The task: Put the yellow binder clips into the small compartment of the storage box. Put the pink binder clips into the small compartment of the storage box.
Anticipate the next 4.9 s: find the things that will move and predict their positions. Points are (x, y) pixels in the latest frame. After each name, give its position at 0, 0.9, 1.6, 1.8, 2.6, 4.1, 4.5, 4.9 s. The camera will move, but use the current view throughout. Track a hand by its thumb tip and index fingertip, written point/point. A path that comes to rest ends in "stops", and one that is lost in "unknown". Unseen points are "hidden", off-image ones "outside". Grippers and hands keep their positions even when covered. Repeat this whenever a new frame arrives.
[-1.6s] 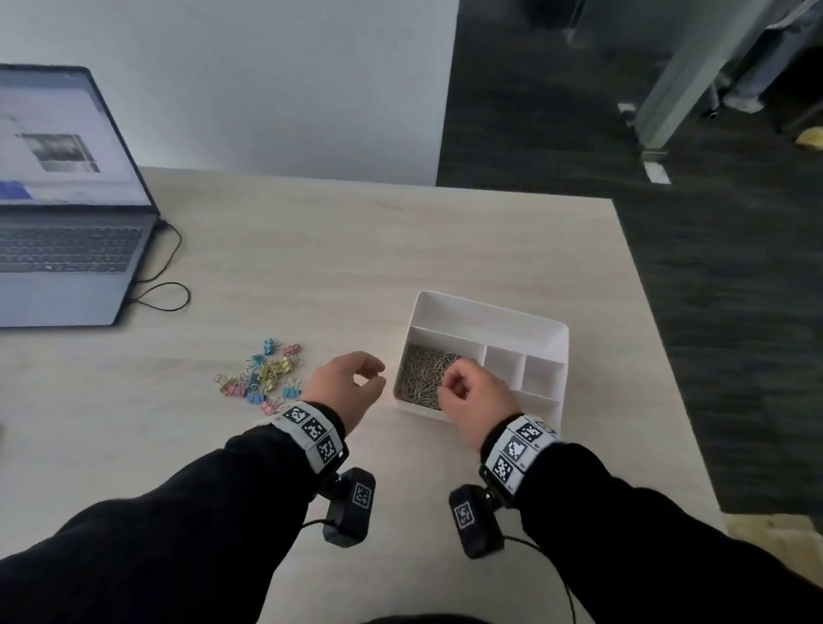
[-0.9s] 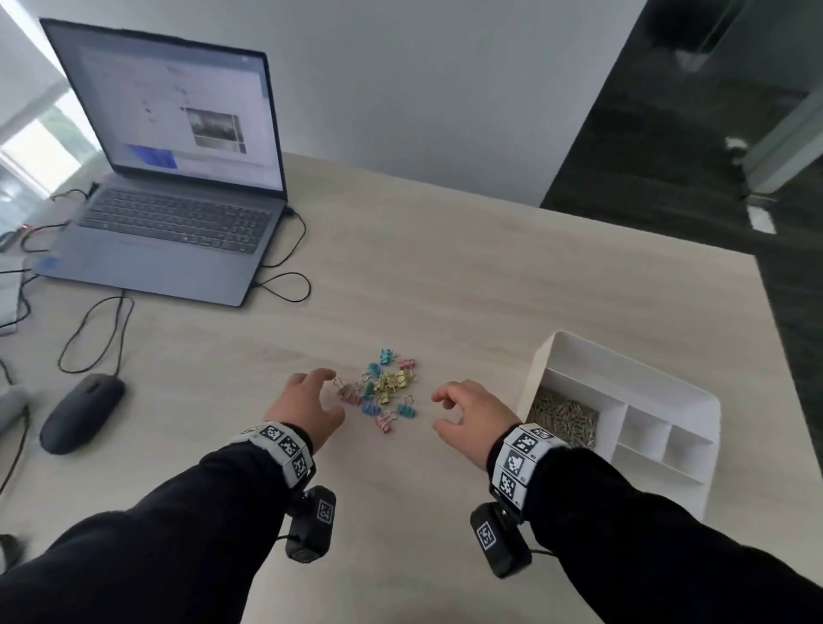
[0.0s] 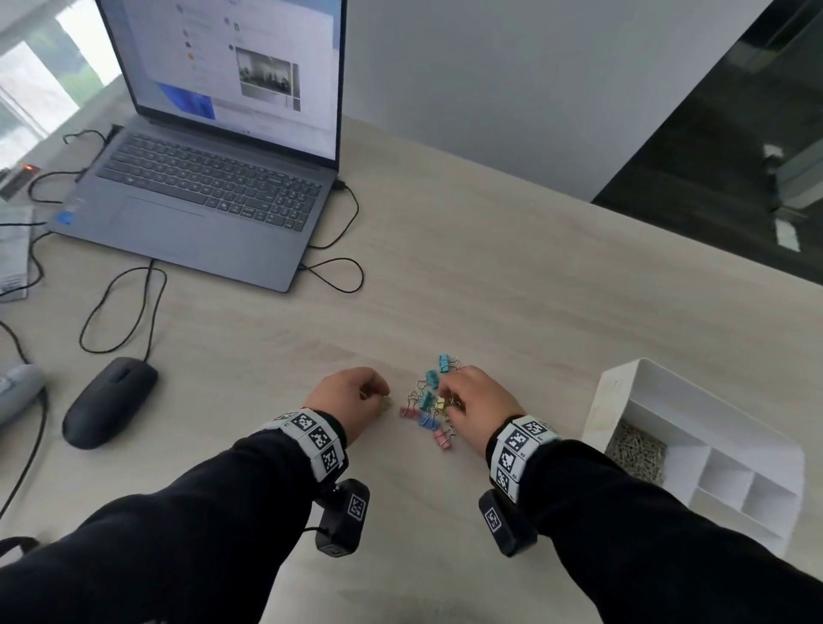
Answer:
bunch of yellow binder clips: (442, 404) (541, 438) (517, 425) (505, 417) (642, 453) hidden hidden (721, 530)
yellow binder clip: (522, 407) (522, 407) (522, 407) (522, 407) (640, 442) hidden hidden hidden
left hand: (382, 397)/(389, 395) (462, 375)/(470, 372) (473, 400)/(470, 394) (473, 397)/(476, 393) (594, 433)/(597, 431) (639, 480)/(634, 482) (449, 412)/(448, 404) (419, 405)/(416, 387)
right hand: (450, 407)/(439, 397) (551, 434)/(547, 430) (528, 418)/(507, 387) (515, 407)/(492, 379) (652, 446)/(653, 443) (685, 514)/(660, 507) (526, 459)/(512, 439) (476, 432)/(470, 411)

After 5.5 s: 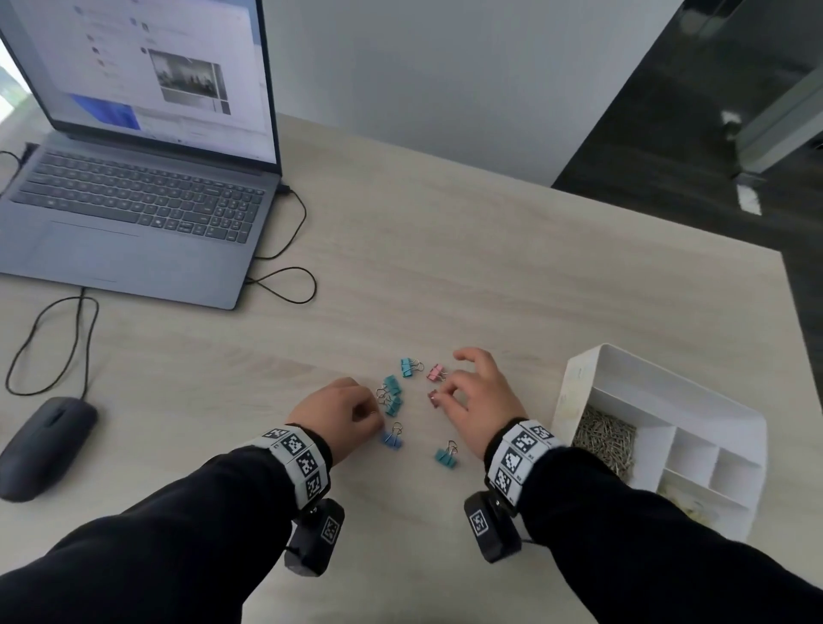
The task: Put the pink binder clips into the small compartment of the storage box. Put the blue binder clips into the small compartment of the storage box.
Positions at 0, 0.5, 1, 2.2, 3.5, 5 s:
pink binder clip: (433, 398) (460, 443) (487, 490) hidden hidden hidden
teal binder clip: (408, 367) (408, 367) (408, 367) (408, 367) (408, 367) (597, 470)
left hand: (382, 416)/(375, 418) (376, 415)/(365, 419) (484, 413)/(470, 422) (633, 445)/(641, 449) (362, 411)/(357, 416) (510, 416)/(504, 420)
right hand: (435, 396)/(446, 404) (434, 417)/(445, 416) (492, 478)/(493, 474) (703, 461)/(705, 462) (449, 407)/(443, 402) (605, 484)/(605, 476)

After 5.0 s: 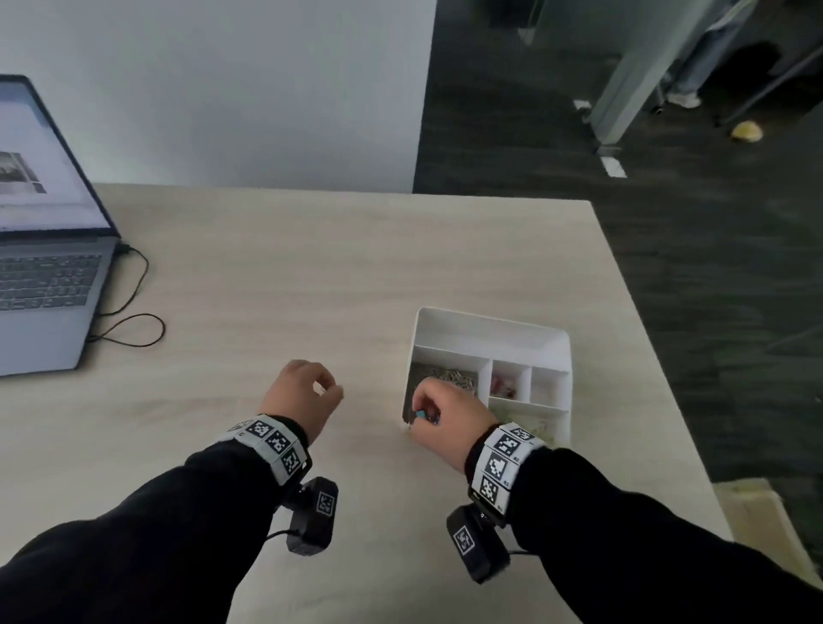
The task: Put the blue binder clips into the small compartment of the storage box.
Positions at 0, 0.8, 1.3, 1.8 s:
teal binder clip: (420, 413) (467, 370) (494, 345) (472, 346)
teal binder clip: (263, 410) (263, 410) (293, 408) (321, 407)
left hand: (344, 389)/(335, 394) (539, 382)/(544, 388) (330, 404)/(320, 379) (317, 408)/(319, 403)
right hand: (420, 421)/(418, 414) (593, 427)/(595, 424) (502, 338)/(494, 340) (477, 330)/(467, 324)

